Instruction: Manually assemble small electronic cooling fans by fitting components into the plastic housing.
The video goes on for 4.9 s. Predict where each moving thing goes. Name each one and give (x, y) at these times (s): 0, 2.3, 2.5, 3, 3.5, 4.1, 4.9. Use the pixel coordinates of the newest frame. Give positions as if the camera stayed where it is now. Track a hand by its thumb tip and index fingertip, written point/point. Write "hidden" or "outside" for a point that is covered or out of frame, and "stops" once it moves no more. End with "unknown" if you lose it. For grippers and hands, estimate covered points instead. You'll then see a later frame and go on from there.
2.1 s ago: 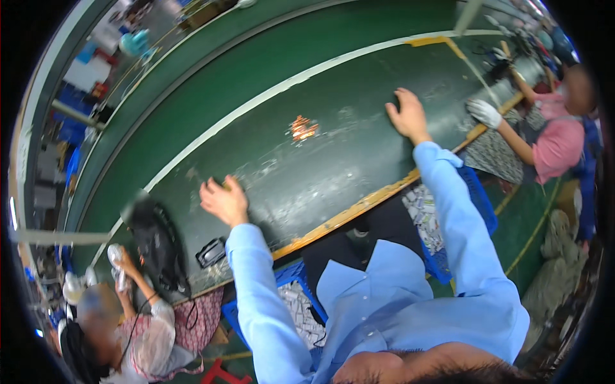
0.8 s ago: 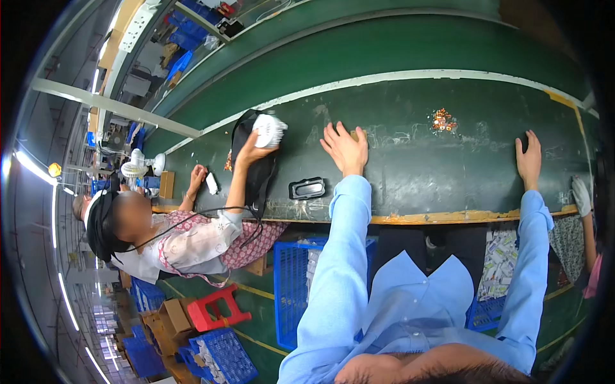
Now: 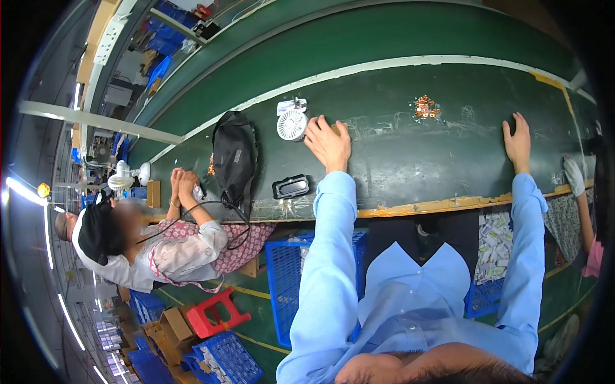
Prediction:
small white fan head: (291, 125) hidden (466, 262) (459, 240) (520, 202) (553, 129) (553, 129)
white handle shell with battery: (292, 106) (423, 295) (439, 300) hidden hidden hidden hidden
left hand: (338, 123)/(321, 117) (449, 277)/(457, 273) (459, 283)/(466, 279) (471, 262)/(479, 257) (486, 219)/(499, 199) (452, 170)/(448, 131) (346, 134)/(333, 124)
right hand: (507, 122)/(515, 112) (449, 278)/(444, 287) (460, 282)/(451, 285) (490, 277)/(500, 271) (504, 204)/(522, 187) (546, 136)/(553, 120) (480, 141)/(486, 130)

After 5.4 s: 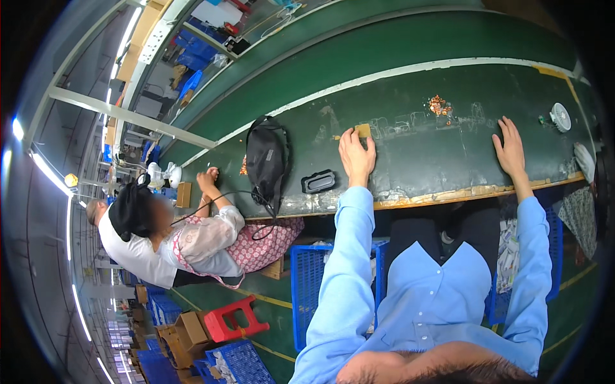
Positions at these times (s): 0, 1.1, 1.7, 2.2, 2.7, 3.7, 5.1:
left hand: (370, 138)/(358, 131) (365, 139)/(351, 132) stops

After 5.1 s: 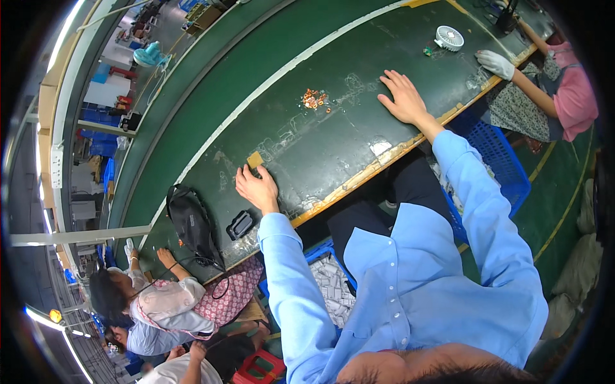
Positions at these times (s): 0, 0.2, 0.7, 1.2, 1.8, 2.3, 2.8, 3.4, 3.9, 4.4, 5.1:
small white fan head: hidden hidden (147, 245) (147, 245) (147, 245) (147, 245) (147, 245) (239, 160) (253, 157) (458, 224) (430, 218)
white handle shell with battery: hidden hidden hidden hidden hidden hidden hidden (221, 170) hidden hidden (417, 257)
left hand: (259, 166)/(245, 165) (259, 165)/(245, 165) (258, 166)/(244, 165) (258, 167)/(244, 165) (259, 167)/(246, 166) (259, 166)/(246, 165) (259, 166)/(246, 165) (261, 157)/(236, 155) (262, 145)/(238, 147) (329, 173)/(342, 141) (391, 220)/(383, 193)

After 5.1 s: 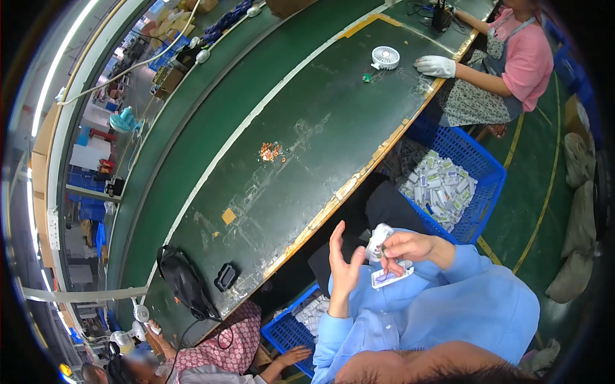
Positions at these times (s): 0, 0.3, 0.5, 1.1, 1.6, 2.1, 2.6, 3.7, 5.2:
small white fan head: (381, 240) (360, 237) (361, 237) (362, 239) (364, 241) (328, 268) (369, 253) (369, 246) (414, 67)
white handle shell with battery: (391, 276) (393, 284) (400, 286) (411, 276) (402, 269) (406, 260) (413, 275) (421, 283) hidden
left hand: (359, 248)/(346, 225) (374, 266)/(377, 248) (378, 275)/(381, 259) (383, 279)/(381, 271) (382, 268)/(383, 253) (385, 257)/(380, 250) (399, 264)/(399, 257) (405, 274)/(406, 266) (252, 178)/(232, 184)
right hand: (386, 254)/(383, 268) (378, 258)/(379, 273) (388, 273)/(386, 283) (395, 279)/(397, 286) (385, 261)/(386, 272) (389, 250)/(395, 260) (404, 262)/(413, 271) (413, 271)/(423, 280) (385, 98)/(370, 79)

